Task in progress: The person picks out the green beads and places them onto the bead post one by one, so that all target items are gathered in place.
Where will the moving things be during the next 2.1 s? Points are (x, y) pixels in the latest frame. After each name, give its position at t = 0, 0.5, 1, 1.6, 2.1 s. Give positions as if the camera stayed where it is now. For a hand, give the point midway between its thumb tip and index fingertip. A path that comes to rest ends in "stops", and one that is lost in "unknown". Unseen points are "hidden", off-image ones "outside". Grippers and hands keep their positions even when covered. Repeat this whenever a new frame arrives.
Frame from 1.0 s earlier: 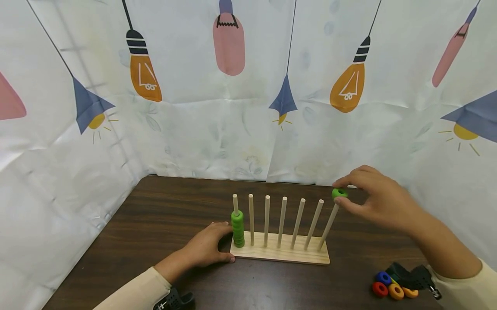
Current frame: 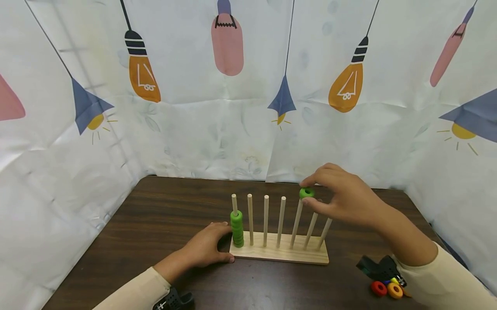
green wooden bead: (307, 194) (292, 192) (279, 190) (263, 191) (249, 190)
right hand: (297, 198) (281, 197) (267, 194) (252, 194) (238, 193)

